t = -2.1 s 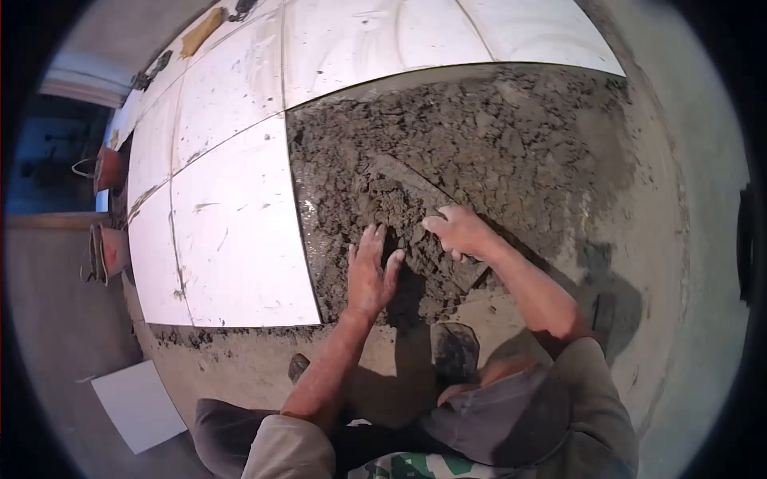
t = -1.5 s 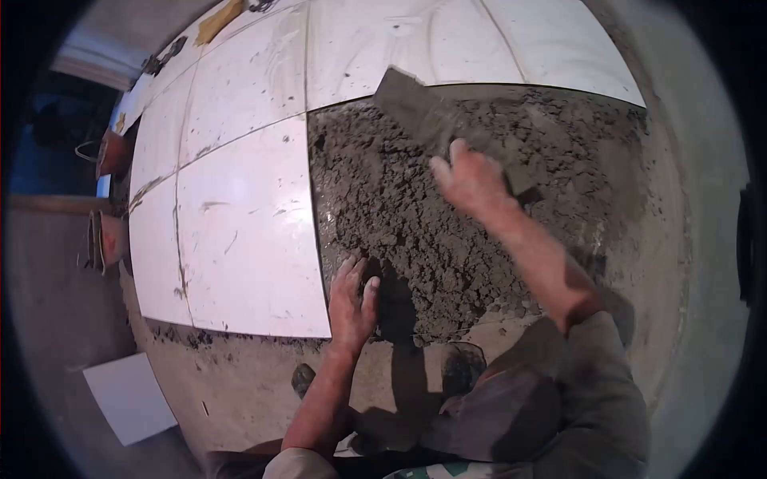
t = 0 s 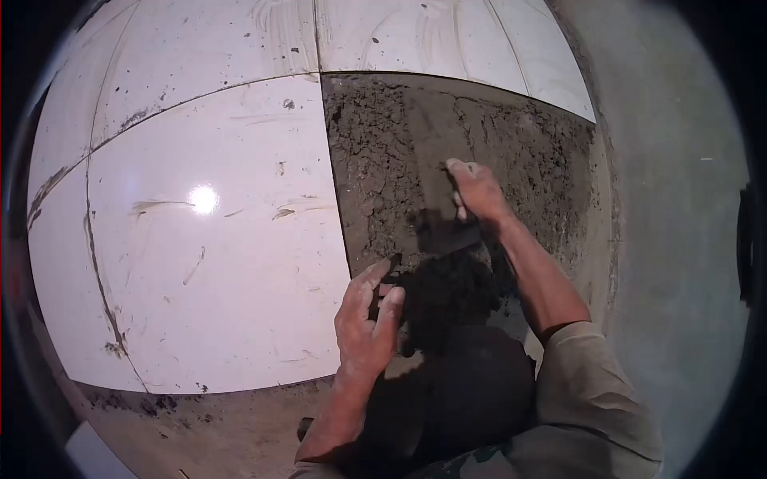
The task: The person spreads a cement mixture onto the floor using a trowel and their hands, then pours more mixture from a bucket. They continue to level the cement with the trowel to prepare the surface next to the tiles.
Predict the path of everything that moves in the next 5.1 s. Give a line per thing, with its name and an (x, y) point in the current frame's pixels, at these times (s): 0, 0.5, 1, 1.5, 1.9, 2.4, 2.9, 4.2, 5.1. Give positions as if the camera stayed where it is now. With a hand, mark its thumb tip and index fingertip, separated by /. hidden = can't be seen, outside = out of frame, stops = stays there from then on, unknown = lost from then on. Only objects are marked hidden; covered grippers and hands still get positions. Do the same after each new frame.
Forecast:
flat rectangular trowel: (445, 182) (454, 249) (492, 240) (508, 315) (495, 284) (481, 298) (549, 226) (603, 177) (579, 206)
left hand: (398, 290)/(380, 266) (452, 272)/(421, 243) (477, 273)/(446, 253) (477, 284)/(447, 268) (559, 267)/(529, 243) (547, 266)/(518, 244) (549, 257)/(521, 237) (510, 225)/(495, 188) (521, 226)/(504, 193)
right hand: (454, 160)/(455, 183) (471, 264)/(479, 251) (486, 257)/(497, 236) (512, 332)/(522, 315) (494, 301)/(499, 284) (491, 310)/(490, 295) (550, 235)/(556, 231) (598, 173)/(598, 180) (583, 204)/(576, 207)

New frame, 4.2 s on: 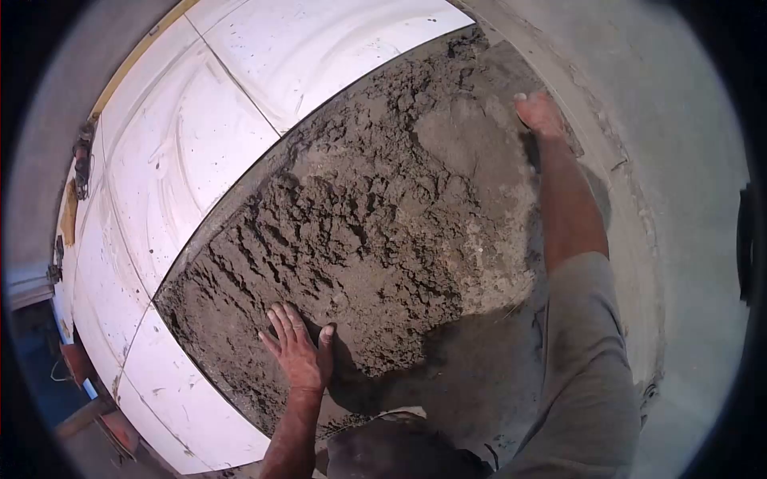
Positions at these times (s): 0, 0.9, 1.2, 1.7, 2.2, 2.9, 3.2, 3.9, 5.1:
flat rectangular trowel: (530, 98) (471, 209) (469, 246) (360, 213) (337, 258) (274, 312) (335, 257) (268, 356) (466, 180)
left hand: (331, 328)/(285, 306) (315, 345)/(277, 320) (277, 398)/(249, 378) (251, 417)/(231, 400) (250, 418)/(232, 396) (225, 415)/(216, 395) (236, 415)/(224, 396) (237, 420)/(226, 397) (288, 409)/(277, 393)
right hand: (514, 100)/(528, 107) (467, 209)/(476, 205) (468, 245)/(473, 246) (339, 246)/(351, 218) (321, 242)/(352, 239) (254, 303)/(284, 310) (319, 238)/(342, 247) (259, 368)/(279, 354) (450, 199)/(461, 181)

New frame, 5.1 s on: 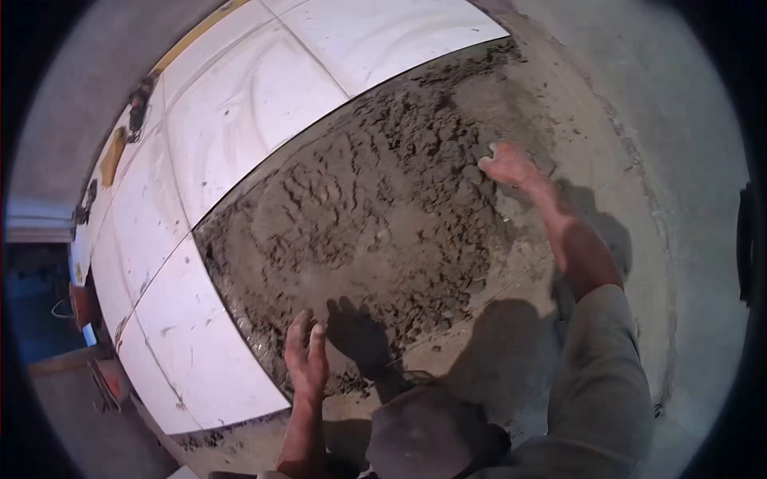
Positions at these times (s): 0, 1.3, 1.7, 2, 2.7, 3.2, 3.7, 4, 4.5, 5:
flat rectangular trowel: (497, 150) (496, 112) (444, 123) (442, 153) (449, 281) (436, 305) (398, 360) (359, 332) (474, 328) (476, 324)
left hand: (314, 332)/(305, 318) (291, 351)/(284, 340) (290, 338)/(282, 325) (294, 347)/(287, 335) (330, 341)/(320, 323) (319, 341)/(308, 320) (280, 332)/(275, 313) (270, 321)/(266, 306) (263, 315)/(256, 299) (296, 320)/(287, 302)
right hand: (484, 161)/(493, 152) (481, 117)/(495, 110) (437, 127)/(449, 118) (449, 176)/(461, 164) (459, 298)/(471, 291) (447, 319)/(467, 317) (405, 377)/(430, 370) (358, 349)/(382, 333) (474, 335)/(500, 328) (470, 336)/(488, 332)

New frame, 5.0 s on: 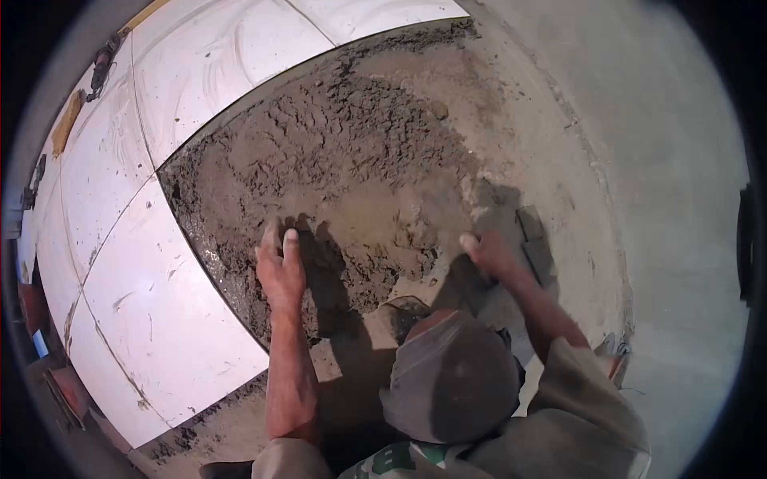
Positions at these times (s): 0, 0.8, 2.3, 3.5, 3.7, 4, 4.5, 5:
flat rectangular trowel: (461, 234) (399, 118) (354, 100) (493, 157) (506, 138) (485, 135) (460, 142) (441, 105)
left hand: (290, 233)/(276, 220) (275, 251)/(258, 240) (206, 253)/(199, 246) (222, 257)/(212, 244) (236, 253)/(224, 243) (292, 237)/(276, 228) (311, 235)/(297, 225) (305, 239)/(292, 230)
right hand: (460, 243)/(471, 244) (398, 97)/(404, 113) (353, 98)/(375, 92) (495, 153)/(504, 168) (504, 136)/(506, 150) (476, 137)/(490, 135) (454, 135)/(458, 143) (436, 91)/(436, 101)

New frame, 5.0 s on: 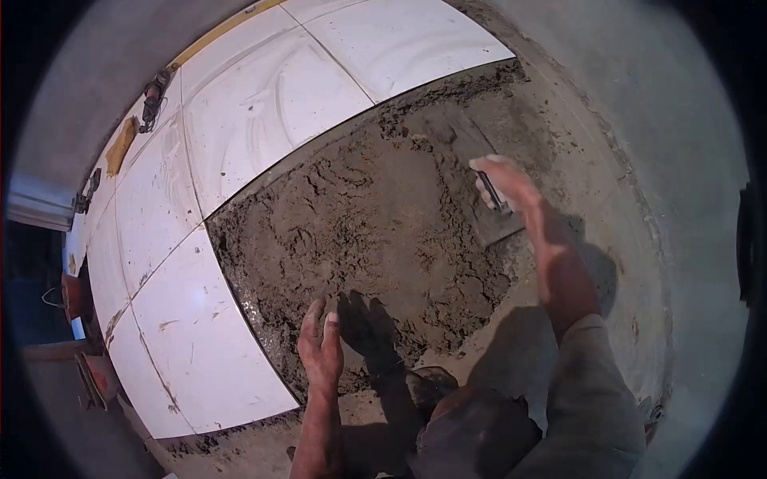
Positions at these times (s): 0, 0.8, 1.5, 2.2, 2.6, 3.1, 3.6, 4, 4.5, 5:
flat rectangular trowel: (479, 177) (468, 183) (390, 192) (425, 213) (455, 224) (494, 209) (420, 196) (337, 263) (326, 296) (533, 436)
left hand: (331, 317)/(321, 303) (315, 323)/(306, 311) (311, 324)/(304, 310) (293, 325)/(287, 312) (281, 314)/(275, 301) (320, 326)/(310, 314) (328, 330)/(316, 315) (275, 330)/(267, 314) (206, 343)/(208, 331) (239, 396)/(253, 353)
right hand: (473, 162)/(475, 172) (467, 164)/(479, 176) (381, 172)/(398, 190) (417, 197)/(429, 204) (457, 213)/(470, 226) (499, 199)/(503, 201) (405, 174)/(423, 180) (313, 252)/(340, 234) (303, 285)/(332, 281) (537, 444)/(556, 435)

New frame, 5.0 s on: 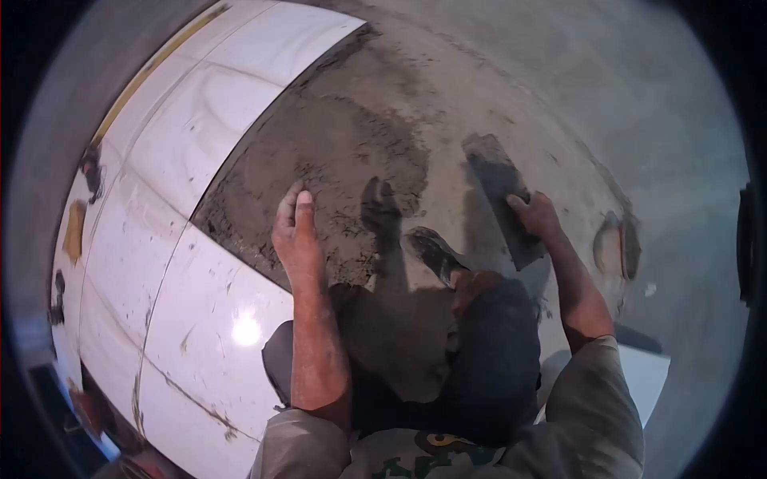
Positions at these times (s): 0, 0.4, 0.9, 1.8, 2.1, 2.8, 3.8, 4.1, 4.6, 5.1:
flat rectangular trowel: (506, 201) (547, 245) (558, 267) (652, 265) (642, 240) (639, 234) (608, 210) (612, 212) (632, 223) (485, 153)
cement bucket with wire handle: (616, 245) (616, 245) (616, 245) (616, 245) (609, 229) (604, 228) (590, 212) (590, 212) (590, 205) (590, 205)
left hand: (305, 193)/(299, 186) (385, 181)/(381, 178) (455, 223)/(440, 224) (626, 202)/(612, 188) (623, 225)/(609, 207) (606, 213)/(598, 221) (583, 202)/(575, 216) (585, 207)/(573, 219) (570, 199)/(554, 208) (483, 243)/(489, 257)
right hand: (510, 197)/(522, 197) (551, 244)/(560, 257) (560, 265)/(556, 278) (650, 266)/(651, 274) (638, 238)/(640, 244) (641, 237)/(643, 243) (608, 217)/(607, 219) (611, 216)/(610, 220) (636, 226)/(633, 226) (515, 169)/(513, 163)

